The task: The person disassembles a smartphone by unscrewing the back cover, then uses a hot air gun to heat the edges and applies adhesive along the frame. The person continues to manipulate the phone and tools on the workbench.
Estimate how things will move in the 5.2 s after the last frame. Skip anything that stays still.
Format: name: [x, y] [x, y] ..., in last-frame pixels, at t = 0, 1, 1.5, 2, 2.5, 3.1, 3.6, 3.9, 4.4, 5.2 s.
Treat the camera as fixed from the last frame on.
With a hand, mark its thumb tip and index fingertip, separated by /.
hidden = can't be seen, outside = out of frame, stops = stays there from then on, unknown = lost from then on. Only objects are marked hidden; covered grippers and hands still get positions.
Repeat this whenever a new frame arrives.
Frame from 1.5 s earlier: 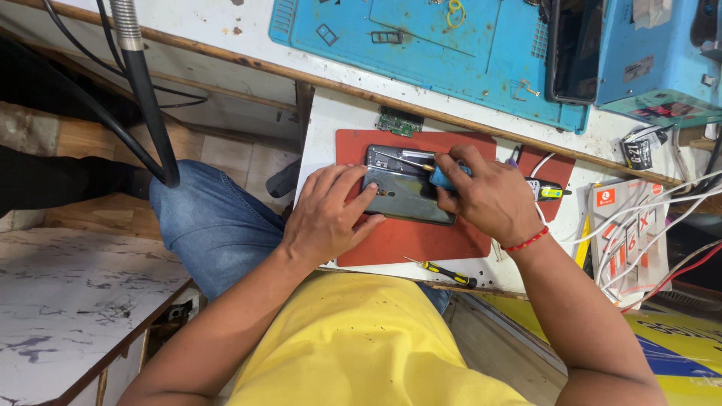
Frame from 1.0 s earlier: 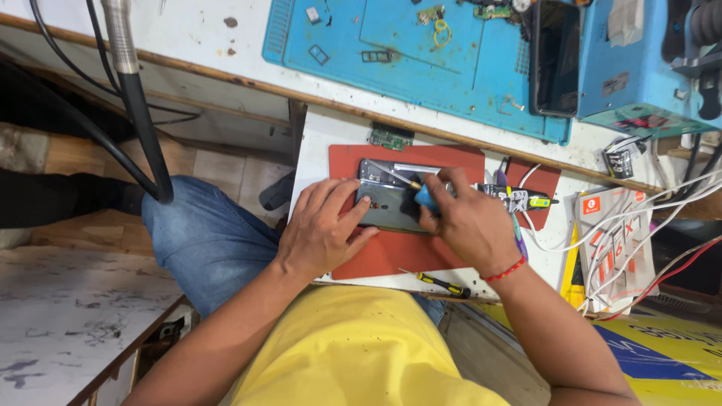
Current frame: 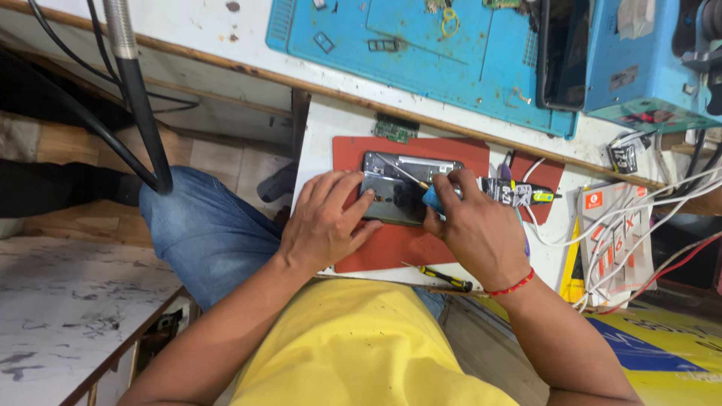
blue rotary tool with thin metal tip: [433, 197] [434, 199] [433, 198] [430, 201] [442, 208] [457, 214] [468, 227] [488, 230] stops
right hand: [430, 211]/[440, 180] [428, 212]/[438, 181] [426, 212]/[437, 180] [424, 213]/[434, 182] [436, 221]/[448, 194] [448, 223]/[464, 199] [460, 233]/[473, 211] [479, 236]/[495, 216] stops

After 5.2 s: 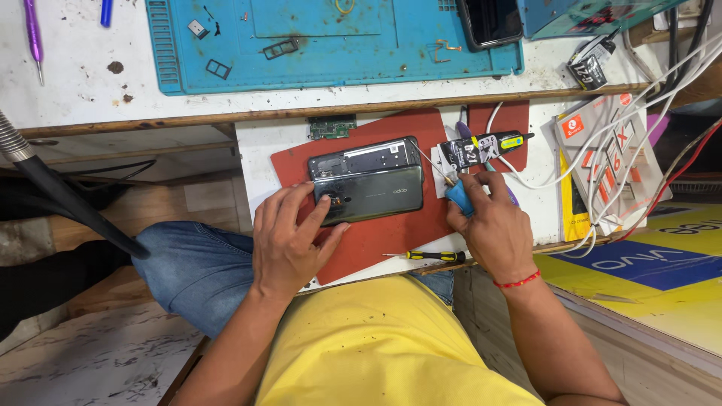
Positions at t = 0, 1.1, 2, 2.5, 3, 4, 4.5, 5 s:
blue rotary tool with thin metal tip: [460, 196] [469, 181] [462, 189] [462, 188] [461, 188] [447, 197] [454, 184] [456, 186]
right hand: [452, 204]/[462, 177] [463, 192]/[468, 163] [457, 200]/[465, 172] [455, 199]/[464, 170] [456, 201]/[467, 171] [440, 207]/[450, 181] [450, 196]/[462, 171] [451, 197]/[464, 172]

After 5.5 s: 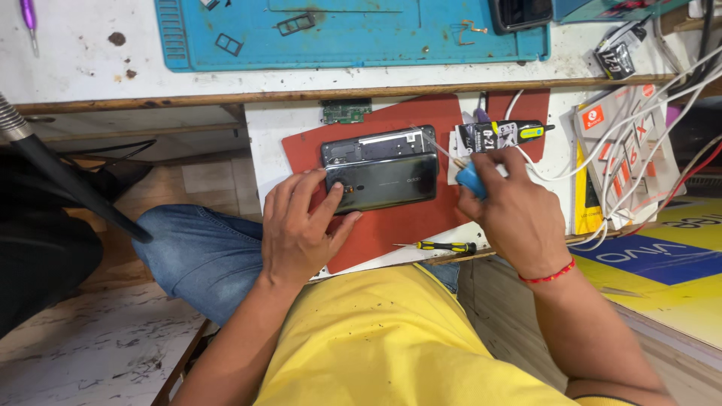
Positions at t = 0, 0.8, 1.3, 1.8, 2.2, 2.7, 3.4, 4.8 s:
blue rotary tool with thin metal tip: [473, 180] [504, 180] [501, 184] [497, 182] [490, 176] stops
opened smartphone body: [378, 148] [373, 146] [365, 148] [360, 156] [365, 152] stops
glossy dark phone back cover: [381, 183] [377, 179] [367, 184] [357, 191] [359, 185] stops
left hand: [354, 217]/[338, 187] [426, 206]/[429, 119] [432, 201]/[425, 169] [413, 223]/[412, 173] [400, 221]/[401, 174] stops
right hand: [465, 193]/[476, 162] [489, 189]/[500, 152] [484, 193]/[495, 158] [489, 195]/[493, 163] [483, 188]/[487, 156] [483, 187]/[484, 154] [486, 182]/[488, 148] [484, 187]/[486, 156]

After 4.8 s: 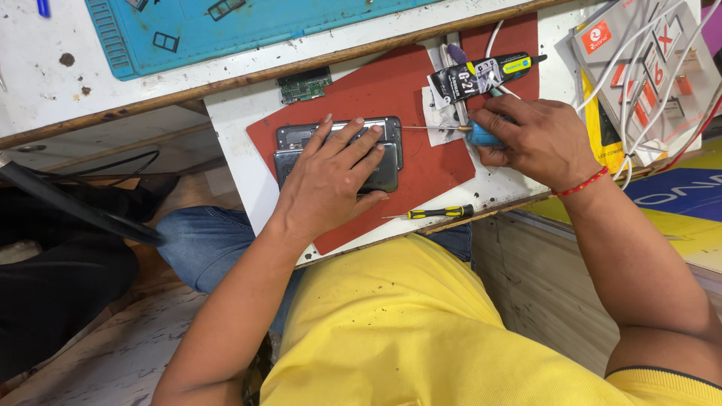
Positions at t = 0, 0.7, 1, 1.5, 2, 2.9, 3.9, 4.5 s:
blue rotary tool with thin metal tip: [485, 134] [486, 136] [485, 137] [485, 140] [482, 133] [470, 152] [475, 152] [477, 156]
right hand: [480, 152]/[475, 117] [484, 155]/[475, 119] [483, 155]/[473, 121] [484, 156]/[473, 124] [479, 152]/[473, 118] [462, 162]/[468, 130] [474, 162]/[471, 132] [475, 167]/[473, 136]

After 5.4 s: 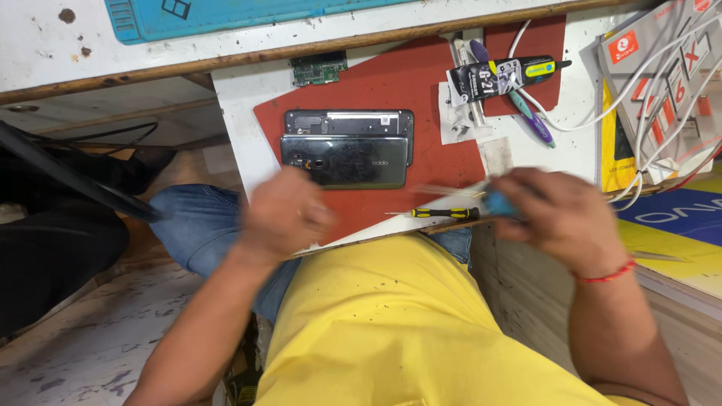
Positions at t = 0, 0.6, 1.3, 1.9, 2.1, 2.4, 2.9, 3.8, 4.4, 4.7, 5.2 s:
blue rotary tool with thin metal tip: [503, 204] [480, 189] [529, 174] [547, 161] stops
black and white glue tube with yellow label: [501, 77] [501, 77] [501, 77] [559, 111] [455, 170] [378, 142] [386, 145] [411, 174] [425, 168] [409, 132] [333, 115]
small black glue cap: [564, 64] [564, 64] [564, 64] [453, 70] [419, 71] [370, 74] [386, 92] [371, 148] [297, 152] [258, 153] [286, 170]
left hand: [316, 195]/[311, 202] [350, 209]/[341, 198] [367, 210]/[356, 208] [349, 228]/[342, 220] [379, 206]/[404, 203] [347, 138]/[378, 128] [387, 172]/[402, 151] [353, 171]/[368, 155] [301, 156]/[315, 150] [222, 164]/[227, 156] [245, 181]/[244, 175]
right hand: [499, 217]/[495, 182] [473, 199]/[475, 169] [517, 189]/[515, 160] [507, 115]/[510, 87] [437, 212]/[431, 203] [377, 229]/[382, 182] [405, 206]/[390, 200] [428, 194]/[428, 181] [430, 182]/[426, 158] [393, 146]/[393, 119] [319, 125]/[308, 109]

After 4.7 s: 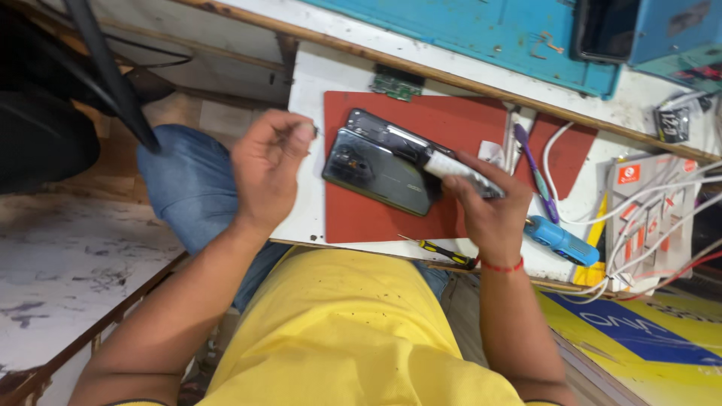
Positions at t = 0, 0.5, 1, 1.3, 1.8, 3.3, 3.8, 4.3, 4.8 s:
black and white glue tube with yellow label: [457, 170] [403, 128] [396, 128] [398, 127] [400, 127] [421, 135] [410, 128] [435, 138] [430, 136]
small black glue cap: [312, 131] [320, 154] stops
left hand: [307, 130]/[309, 124] [319, 156]/[316, 149] [320, 154]/[317, 147] [321, 155]/[317, 148] [322, 155]/[318, 148] [327, 156]/[322, 149] stops
right hand: [450, 178]/[458, 155] [405, 134]/[405, 116] [398, 135]/[395, 119] [404, 132]/[396, 116] [410, 132]/[400, 115] [428, 139]/[423, 124] [415, 130]/[413, 118] [443, 143]/[438, 127] [433, 137]/[434, 125]

